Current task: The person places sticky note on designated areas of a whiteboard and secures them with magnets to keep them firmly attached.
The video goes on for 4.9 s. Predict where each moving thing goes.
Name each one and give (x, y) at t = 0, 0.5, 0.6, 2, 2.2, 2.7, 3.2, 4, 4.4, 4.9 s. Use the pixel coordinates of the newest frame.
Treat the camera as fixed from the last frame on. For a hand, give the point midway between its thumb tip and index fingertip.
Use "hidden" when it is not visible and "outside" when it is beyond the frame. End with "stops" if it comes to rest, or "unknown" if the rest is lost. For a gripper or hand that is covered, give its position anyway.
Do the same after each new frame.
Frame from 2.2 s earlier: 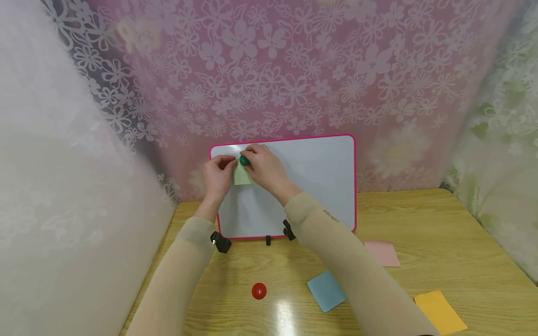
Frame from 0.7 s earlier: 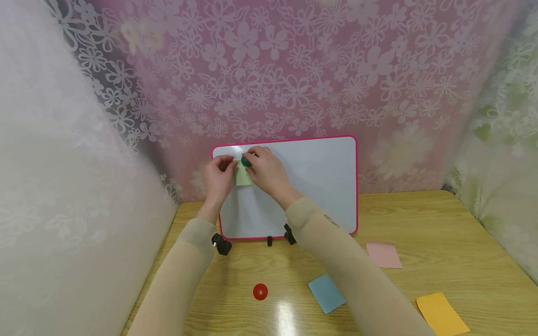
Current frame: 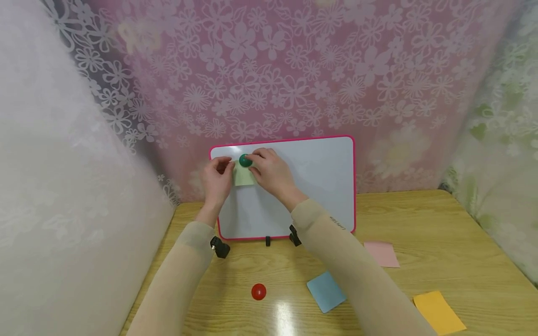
left hand: (239, 160) (238, 164) (238, 164) (265, 206) (275, 221) (296, 254) (309, 268) (336, 254) (346, 252) (347, 251)
right hand: (254, 163) (260, 167) (262, 166) (295, 209) (307, 219) (328, 239) (342, 245) (370, 241) (385, 238) (389, 242)

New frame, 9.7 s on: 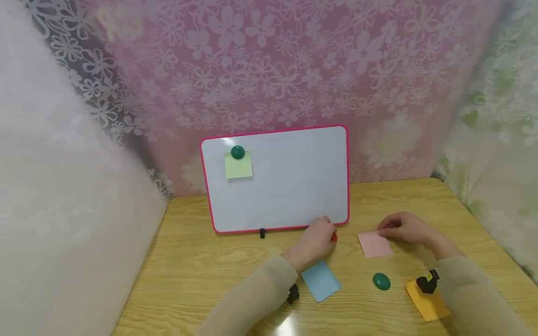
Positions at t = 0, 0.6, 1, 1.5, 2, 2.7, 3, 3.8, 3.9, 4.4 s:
pink sticky note: (375, 244) (374, 242) (373, 239) (372, 238) (366, 236) (358, 234) (355, 233) (342, 230) (339, 230) (329, 230)
red round magnet: (334, 238) (331, 235) (329, 238) (324, 243) (317, 243) (303, 241) (295, 242) (280, 239) (278, 239) (275, 236)
left hand: (336, 240) (335, 238) (333, 240) (333, 243) (327, 242) (313, 240) (306, 241) (291, 239) (289, 238) (286, 236)
right hand: (382, 231) (383, 229) (383, 226) (381, 224) (378, 222) (372, 219) (368, 219) (355, 216) (352, 216) (344, 217)

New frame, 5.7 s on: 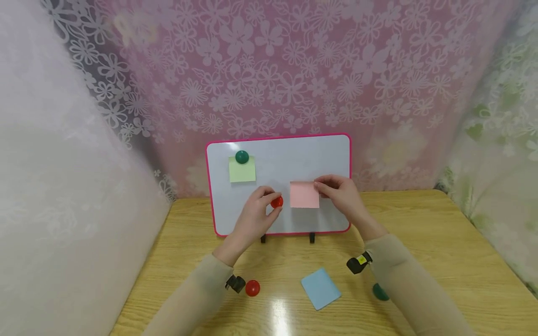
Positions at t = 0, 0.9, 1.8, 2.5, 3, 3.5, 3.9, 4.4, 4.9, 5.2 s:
pink sticky note: (304, 194) (296, 181) (296, 171) stops
red round magnet: (277, 202) (285, 183) (289, 169) (290, 164) (293, 162) stops
left hand: (287, 202) (295, 184) (298, 167) (299, 163) (301, 161) stops
right hand: (320, 183) (311, 169) (310, 158) stops

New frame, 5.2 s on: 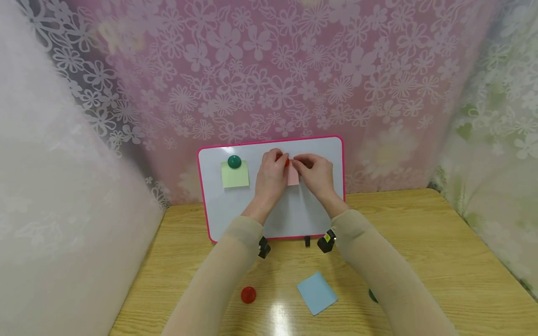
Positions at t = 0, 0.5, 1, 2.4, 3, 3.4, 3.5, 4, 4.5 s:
left hand: (294, 160) (293, 159) (293, 160) (294, 164) (294, 166) (296, 171) (296, 173) (297, 192) (305, 229)
right hand: (299, 160) (299, 160) (301, 160) (305, 164) (310, 168) (313, 175) (314, 177) (317, 197) (327, 223)

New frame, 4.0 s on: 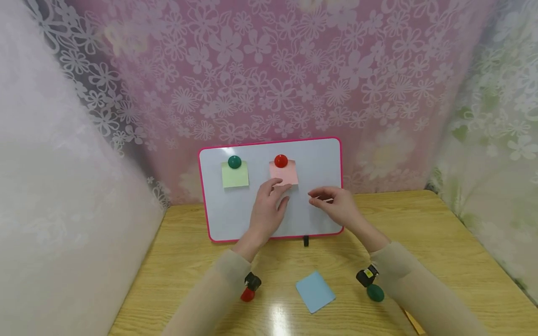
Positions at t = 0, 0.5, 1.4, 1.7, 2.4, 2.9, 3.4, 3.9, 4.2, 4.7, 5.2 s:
left hand: (295, 192) (303, 228) (297, 262) (292, 270) (311, 275) (324, 274) stops
right hand: (316, 197) (325, 223) (341, 252) (350, 263) (366, 287) (372, 294) stops

